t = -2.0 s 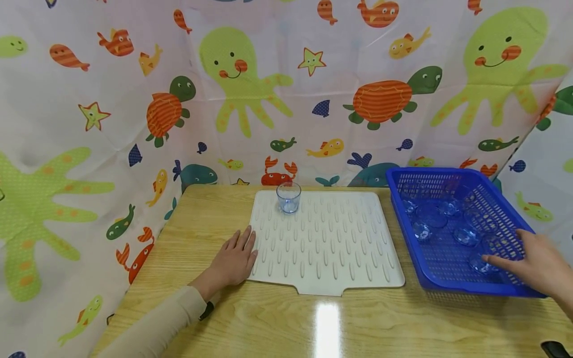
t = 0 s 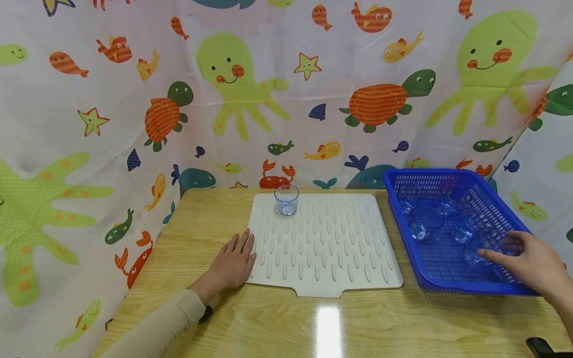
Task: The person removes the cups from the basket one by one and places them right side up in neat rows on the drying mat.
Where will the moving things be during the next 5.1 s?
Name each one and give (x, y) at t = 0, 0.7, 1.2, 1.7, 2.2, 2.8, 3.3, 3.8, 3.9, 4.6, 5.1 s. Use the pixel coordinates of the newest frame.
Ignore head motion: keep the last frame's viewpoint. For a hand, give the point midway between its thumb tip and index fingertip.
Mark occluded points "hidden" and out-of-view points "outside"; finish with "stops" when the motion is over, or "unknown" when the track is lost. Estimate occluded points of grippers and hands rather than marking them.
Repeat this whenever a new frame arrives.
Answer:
clear blue-tinted glass cup: (486, 253) (480, 240) (469, 232) (454, 227) (442, 224) (435, 221) (423, 220) (409, 217) (407, 217) (401, 215) (394, 213)
right hand: (497, 241) (488, 230) (472, 222) (457, 216) (445, 213) (437, 212) (424, 212) (409, 212) (407, 211) (401, 211) (394, 208)

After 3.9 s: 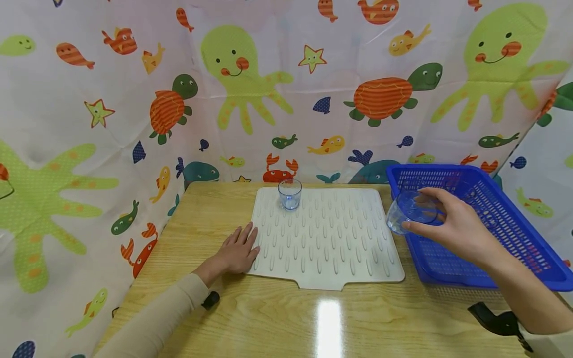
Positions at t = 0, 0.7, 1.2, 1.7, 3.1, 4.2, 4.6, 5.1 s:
clear blue-tinted glass cup: (410, 213) (404, 210) (397, 208) (389, 203) (374, 194) (357, 189) (348, 188) (344, 185)
right hand: (410, 207) (404, 206) (398, 203) (391, 198) (374, 188) (358, 185) (350, 183) (346, 179)

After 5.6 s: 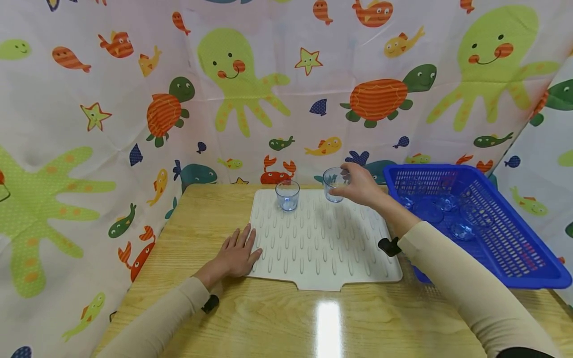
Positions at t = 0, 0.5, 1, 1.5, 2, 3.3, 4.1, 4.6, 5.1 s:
clear blue-tinted glass cup: (336, 185) (329, 186) (326, 188) (323, 192) (322, 196) stops
right hand: (336, 179) (330, 181) (327, 183) (323, 187) (322, 190) (321, 190) (324, 189) (332, 186) (336, 187)

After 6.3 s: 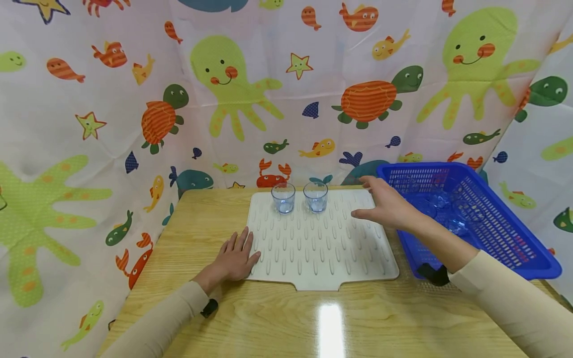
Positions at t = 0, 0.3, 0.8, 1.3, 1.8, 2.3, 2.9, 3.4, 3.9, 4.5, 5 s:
clear blue-tinted glass cup: (418, 219) (418, 219) (418, 219) (418, 219) (418, 219) (418, 219) (418, 219) (416, 218) (414, 214) (419, 208) (421, 204)
right hand: (356, 196) (373, 194) (401, 195) (419, 191) (422, 198) (417, 204) (417, 211) (412, 212) (413, 209) (419, 202) (420, 199)

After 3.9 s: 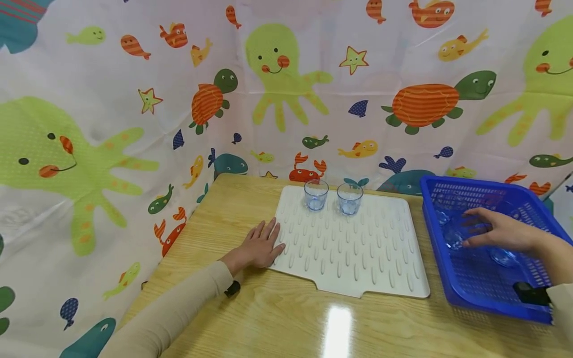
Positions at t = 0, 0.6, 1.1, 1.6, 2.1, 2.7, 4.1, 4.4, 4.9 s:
clear blue-tinted glass cup: (462, 234) (471, 228) (474, 224) (475, 222) (473, 219) (471, 218) (430, 205) (423, 202) (411, 201)
right hand: (459, 227) (468, 221) (469, 218) (471, 216) (469, 213) (465, 211) (426, 197) (420, 195) (408, 195)

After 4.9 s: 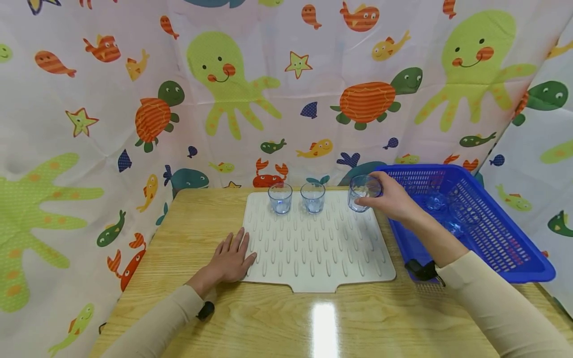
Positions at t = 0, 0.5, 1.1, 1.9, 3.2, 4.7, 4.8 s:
clear blue-tinted glass cup: (364, 193) (357, 190) (353, 187) (348, 194) stops

